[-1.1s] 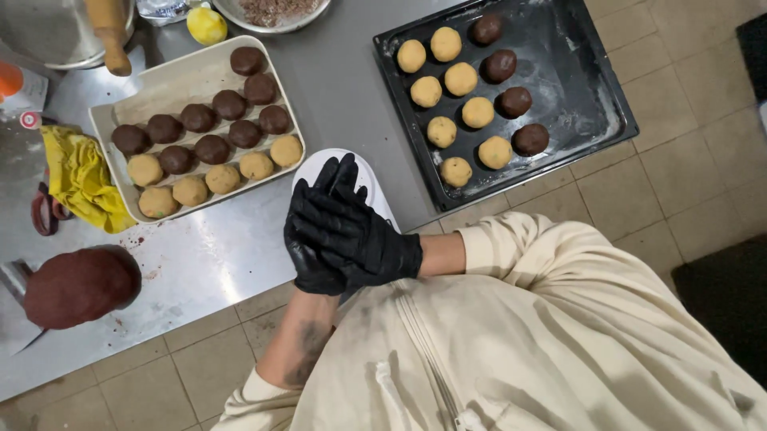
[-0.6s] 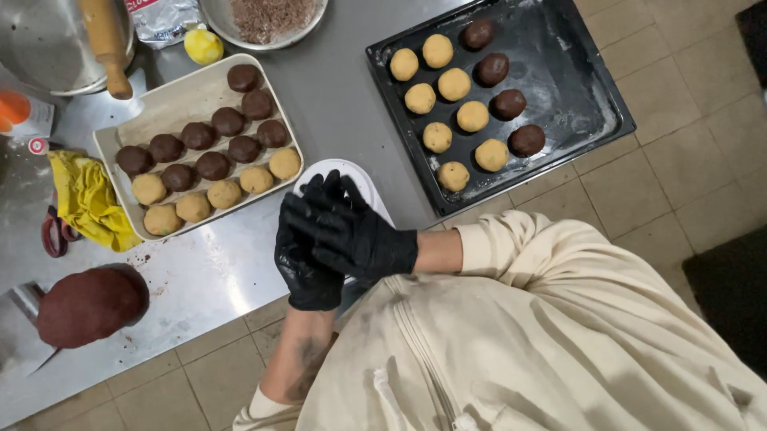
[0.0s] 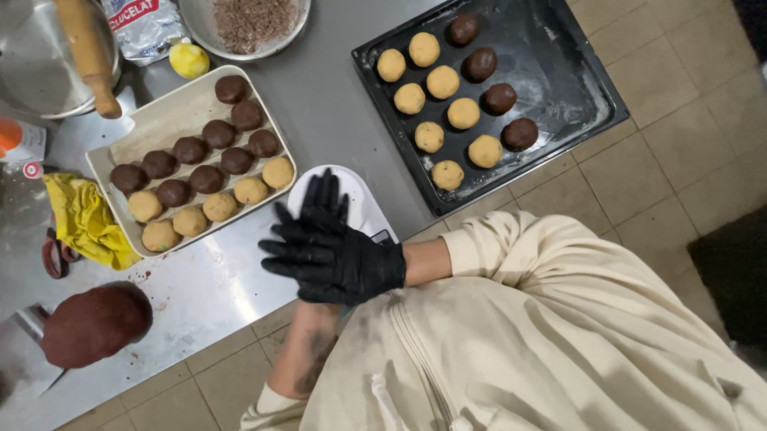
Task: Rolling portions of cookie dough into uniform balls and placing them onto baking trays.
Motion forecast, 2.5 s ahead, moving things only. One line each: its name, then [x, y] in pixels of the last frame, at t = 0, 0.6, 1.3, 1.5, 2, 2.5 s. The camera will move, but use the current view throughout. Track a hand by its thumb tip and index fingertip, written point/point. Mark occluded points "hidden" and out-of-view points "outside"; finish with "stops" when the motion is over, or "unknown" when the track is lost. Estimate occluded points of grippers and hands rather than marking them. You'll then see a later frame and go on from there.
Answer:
chocolate dough ball: hidden hidden [344, 214] [331, 233] [338, 243] [354, 257]
left hand: [284, 217]/[311, 181] [285, 223]/[324, 177] [279, 218]/[325, 179] [273, 212]/[321, 170] [309, 212]/[338, 171] [317, 199]/[341, 163]
right hand: [304, 279]/[270, 248] [302, 259]/[267, 225] [335, 204]/[319, 203] [317, 225]/[299, 199] [327, 237]/[283, 213] [347, 250]/[294, 238]

